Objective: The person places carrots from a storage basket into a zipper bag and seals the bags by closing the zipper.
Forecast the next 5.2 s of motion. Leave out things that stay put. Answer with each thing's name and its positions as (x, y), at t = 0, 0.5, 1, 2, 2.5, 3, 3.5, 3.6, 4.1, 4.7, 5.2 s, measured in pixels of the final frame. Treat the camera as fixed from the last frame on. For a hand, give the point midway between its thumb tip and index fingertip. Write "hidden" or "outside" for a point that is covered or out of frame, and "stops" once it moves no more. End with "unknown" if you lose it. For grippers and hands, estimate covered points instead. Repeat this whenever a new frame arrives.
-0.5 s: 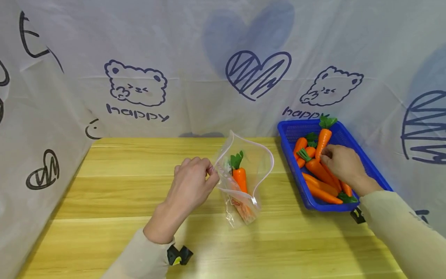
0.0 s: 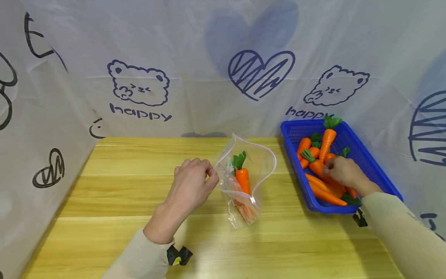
clear zipper bag: (243, 180) (245, 181) (244, 181) (244, 182) (243, 182) (243, 181) (242, 181) (242, 181) (240, 179) (241, 187) (243, 194)
toy carrot with straight green stalks: (321, 171) (322, 171) (321, 169) (326, 161) (325, 160) (321, 159) (314, 158) (311, 158) (286, 167) (268, 178) (248, 176)
left hand: (210, 176) (211, 176) (212, 176) (210, 178) (209, 178) (210, 177) (211, 176) (211, 175) (210, 167) (218, 167) (227, 168)
right hand: (316, 171) (318, 175) (316, 173) (320, 161) (318, 161) (315, 160) (309, 160) (307, 160) (282, 165) (260, 168) (243, 162)

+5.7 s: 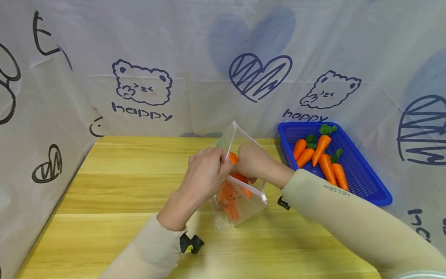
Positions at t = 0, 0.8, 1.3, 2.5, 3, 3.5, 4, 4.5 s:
clear zipper bag: (239, 190) (223, 181) (212, 183) stops
toy carrot with straight green stalks: (238, 177) (218, 183) stops
toy carrot with small leaves: hidden hidden hidden (314, 186) (320, 179) (322, 167) (323, 164) (321, 159)
left hand: (222, 165) (196, 162) (180, 169) stops
right hand: (234, 168) (252, 159) (249, 158) (309, 186) (316, 180) (317, 170) (319, 168) (316, 163)

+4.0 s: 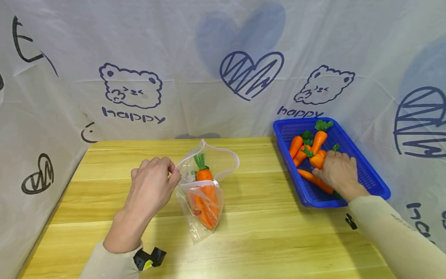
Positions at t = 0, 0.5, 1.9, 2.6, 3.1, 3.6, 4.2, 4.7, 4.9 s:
clear zipper bag: (205, 188) (204, 189) (200, 192) (204, 201) (199, 203) (204, 193) (226, 184) stops
toy carrot with small leaves: (319, 161) (317, 156) (241, 169) (205, 171) (231, 197) stops
left hand: (175, 173) (175, 173) (176, 173) (191, 174) (190, 168) (187, 161) (184, 161) (190, 158) (189, 157)
right hand: (315, 165) (312, 161) (230, 169) (202, 162) (207, 173) unknown

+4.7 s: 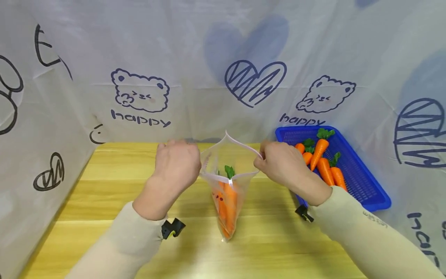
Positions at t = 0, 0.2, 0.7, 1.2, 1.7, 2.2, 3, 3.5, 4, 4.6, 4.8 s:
toy carrot with broad leaves: (319, 188) (319, 188) (319, 188) (319, 188) (319, 188) (318, 187) (321, 185) (328, 191) (330, 191) (312, 185) (313, 185)
right hand: (259, 160) (259, 160) (264, 155) (306, 155) (326, 168) (312, 187) (315, 174) (326, 180) (328, 176) (308, 182) (308, 181)

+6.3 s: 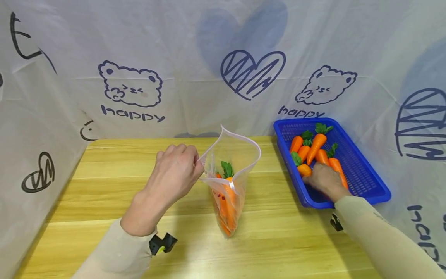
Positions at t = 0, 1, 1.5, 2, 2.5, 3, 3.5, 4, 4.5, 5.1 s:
toy carrot with broad leaves: (307, 174) (316, 159) (308, 153) (276, 144) (249, 160) (228, 168) (222, 183) stops
left hand: (195, 163) (195, 163) (195, 161) (201, 159) (206, 158) (208, 158) (202, 160) (190, 161) (190, 162) (194, 164)
right hand: (302, 176) (312, 162) (305, 156) (271, 146) (242, 157) (226, 170) (238, 156) (254, 147) (274, 138) (317, 138)

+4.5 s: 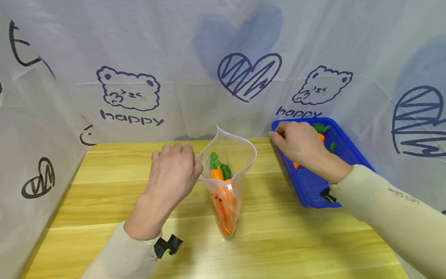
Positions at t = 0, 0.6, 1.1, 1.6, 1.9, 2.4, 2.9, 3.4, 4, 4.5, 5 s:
toy carrot with broad leaves: (320, 139) (313, 147) (314, 146) (308, 147) (313, 154) (307, 156) (306, 155) (305, 143) (300, 146) (293, 142) (266, 154)
left hand: (189, 164) (193, 167) (192, 167) (194, 167) (195, 167) (194, 168) (193, 169) (194, 168) (192, 167) (199, 166) (203, 166)
right hand: (272, 139) (315, 138) (310, 149) (309, 156) (315, 156) (304, 157) (302, 155) (302, 147) (297, 148) (291, 145) (269, 156)

